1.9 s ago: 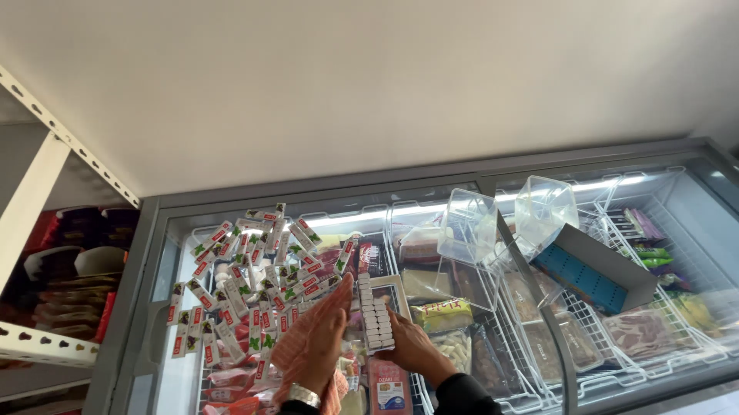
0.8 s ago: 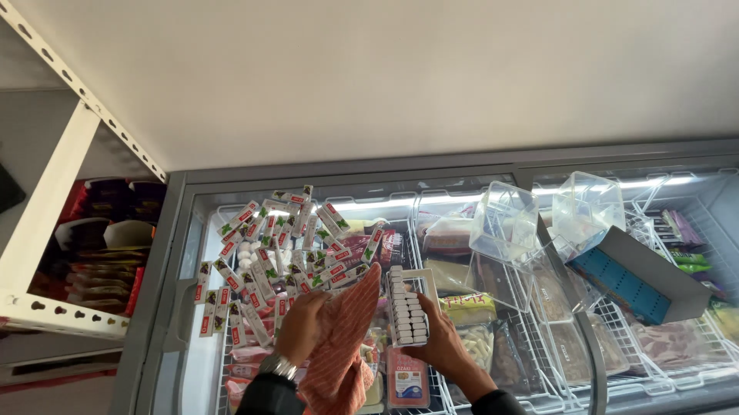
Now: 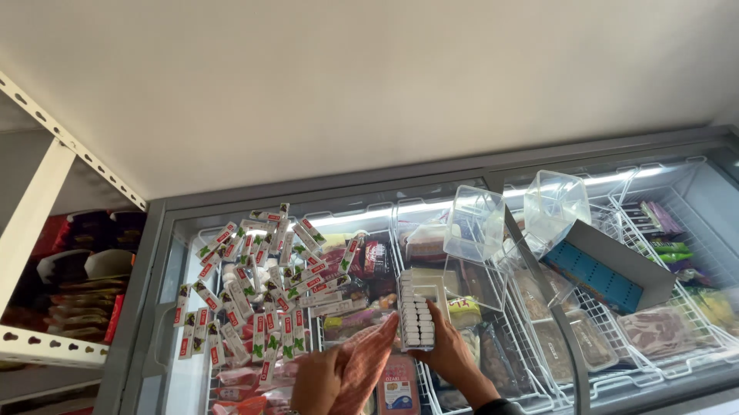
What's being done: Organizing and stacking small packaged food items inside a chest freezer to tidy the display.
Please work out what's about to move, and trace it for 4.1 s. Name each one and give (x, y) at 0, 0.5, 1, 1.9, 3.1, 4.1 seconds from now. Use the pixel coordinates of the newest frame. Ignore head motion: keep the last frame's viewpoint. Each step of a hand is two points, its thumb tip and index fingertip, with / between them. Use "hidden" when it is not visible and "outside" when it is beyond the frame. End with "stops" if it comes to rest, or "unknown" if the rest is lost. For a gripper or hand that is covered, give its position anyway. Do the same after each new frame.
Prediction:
pink striped cloth: (364, 363) (380, 340) stops
shallow clear plastic tray: (423, 311) (430, 308) (429, 312) (429, 312) (415, 294) (419, 296)
stack of white candy packets: (416, 314) (423, 311) (421, 315) (422, 315) (409, 300) (412, 311)
left hand: (347, 364)/(339, 344) (350, 308)/(350, 294) (330, 317)/(325, 305) (303, 293)/(301, 294) (329, 304)/(316, 293) (411, 285)/(412, 281)
right hand: (410, 352)/(429, 297) (417, 350)/(435, 295) (415, 353)/(433, 297) (414, 353)/(434, 297) (403, 334)/(420, 282) (406, 340)/(421, 281)

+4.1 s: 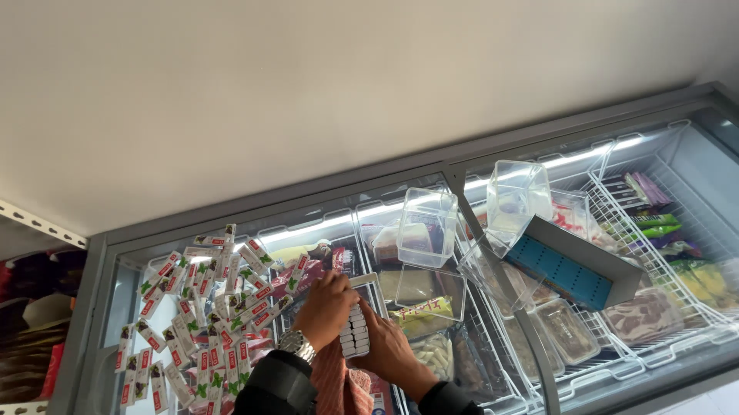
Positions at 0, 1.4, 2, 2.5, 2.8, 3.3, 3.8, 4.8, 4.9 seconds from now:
few white-and-red candy packets: hidden hidden hidden (239, 261) (235, 264) (247, 272) (234, 256) (272, 305) (292, 293)
left hand: (351, 302)/(353, 297) (254, 282)/(239, 275) (242, 269)/(227, 263) (239, 274)/(229, 271) (234, 271)/(228, 268) (247, 289)/(235, 287) (247, 266)/(232, 274) (276, 287)/(273, 268) (294, 272)/(291, 254)

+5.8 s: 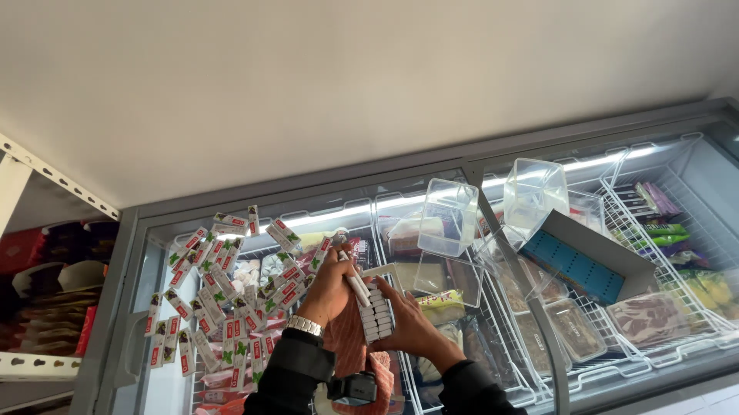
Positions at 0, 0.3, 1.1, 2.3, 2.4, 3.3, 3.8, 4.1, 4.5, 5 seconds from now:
pink striped cloth: (350, 344) (350, 344) (350, 344) (350, 344) (350, 344) (350, 344) (350, 344) (350, 344) (350, 344) (330, 326)
stack of white candy packets: (374, 312) (374, 309) (375, 312) (371, 300) (372, 299) (372, 303) (373, 298) stops
few white-and-red candy packets: (354, 280) (363, 271) (376, 275) hidden hidden hidden hidden hidden hidden hidden
left hand: (350, 266)/(348, 251) (362, 259)/(359, 244) (383, 277)/(376, 269) (342, 288)/(342, 265) (344, 287)/(342, 264) (346, 286)/(340, 263) (327, 277)/(321, 256) (335, 298)/(330, 276) (342, 336)/(337, 313) (379, 365)/(359, 330)
right hand: (370, 351)/(378, 279) (372, 346)/(381, 289) (368, 350)/(380, 273) (389, 255)/(383, 249) (391, 257)/(383, 250) (383, 263)/(363, 270) (384, 262)/(368, 262) (381, 260)/(364, 260) (391, 282)/(384, 268) (399, 288)/(392, 254)

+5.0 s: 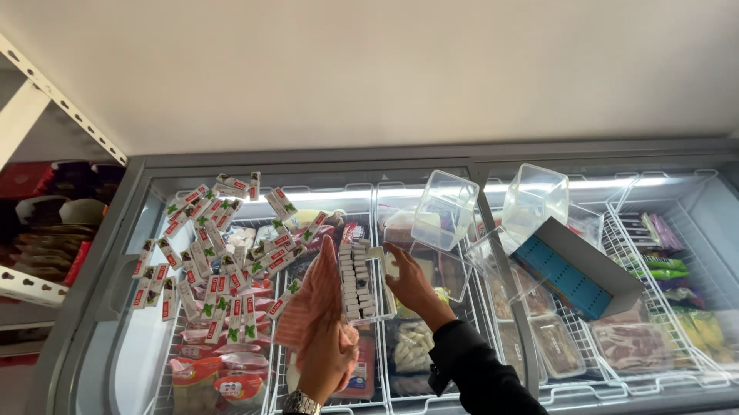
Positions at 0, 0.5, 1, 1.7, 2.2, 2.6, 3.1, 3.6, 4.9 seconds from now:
pink striped cloth: (315, 305) (289, 299) stops
stack of white candy packets: (357, 280) (363, 282) (369, 267) (369, 270) (361, 258) (363, 264) (358, 231) (356, 228) (362, 230)
left hand: (357, 348)/(343, 311) (316, 331)/(307, 298) (353, 313)/(319, 274) (366, 294)/(346, 255) (360, 279)/(348, 249) (361, 283)/(348, 252) (357, 252)/(349, 236) (353, 226)/(340, 241) (315, 254)/(309, 234)
right hand: (388, 277)/(386, 243) (392, 286)/(401, 252) (389, 295)/(412, 274) (377, 290)/(374, 255) (370, 280)/(371, 253) (371, 282)/(372, 255) (368, 251)/(370, 226) (357, 229)/(369, 224) (371, 317)/(367, 308)

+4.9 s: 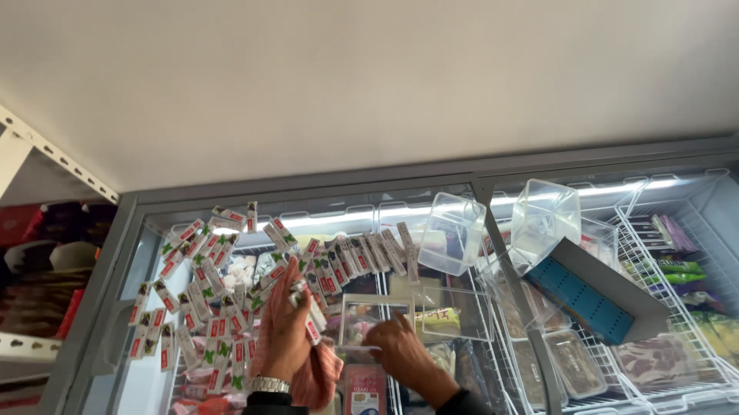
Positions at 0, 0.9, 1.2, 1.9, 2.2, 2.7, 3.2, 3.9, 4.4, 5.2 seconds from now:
small bunch of white-and-red candy packets: (308, 314) (362, 322) (360, 328) (357, 318) (359, 317) (346, 330) (343, 339) (348, 329) (354, 321) (346, 326)
left hand: (309, 290)/(303, 267) (344, 302)/(359, 298) (352, 304)/(347, 300) (354, 292)/(354, 291) (357, 301)/(356, 296) (355, 346)/(341, 314) (342, 352)/(337, 316) (342, 352)/(345, 311) (344, 349)/(343, 311) (311, 307)/(296, 300)
right hand: (370, 353)/(366, 343) (369, 336)/(354, 331) (373, 336)/(361, 330) (359, 337)/(356, 296) (354, 332)/(360, 296) (353, 345)/(344, 320) (335, 364)/(338, 321) (342, 340)/(353, 313) (347, 335)/(361, 311) (342, 342)/(348, 316)

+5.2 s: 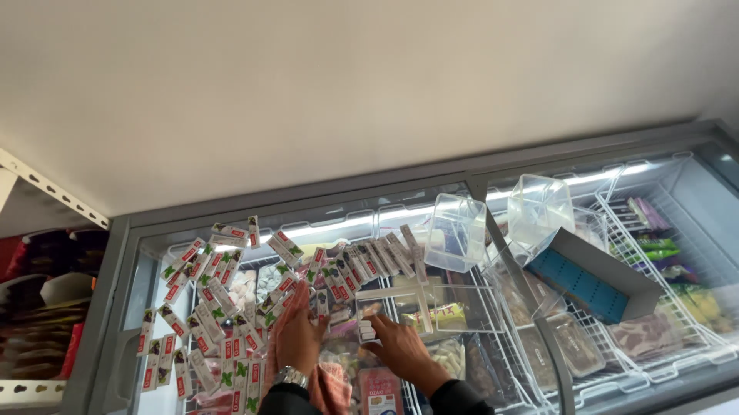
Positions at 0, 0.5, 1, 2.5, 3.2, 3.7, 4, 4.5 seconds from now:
white-and-red candy packet: (316, 259) (319, 254) (352, 283) hidden hidden hidden hidden hidden
white-and-red candy packet: hidden hidden hidden (330, 282) (333, 296) (368, 314) hidden hidden
left hand: (324, 315)/(308, 310) (320, 269)/(309, 257) (350, 290)/(347, 278) (335, 287)/(323, 290) (342, 301)/(313, 271) (366, 318)/(368, 301) (346, 309)/(346, 299) (350, 281)/(332, 251)
right hand: (364, 346)/(366, 320) (365, 344)/(367, 319) (366, 344)/(376, 300) (365, 345)/(369, 312) (366, 344)/(369, 314) (371, 343)/(370, 305) (370, 347)/(370, 309) (367, 351)/(368, 311)

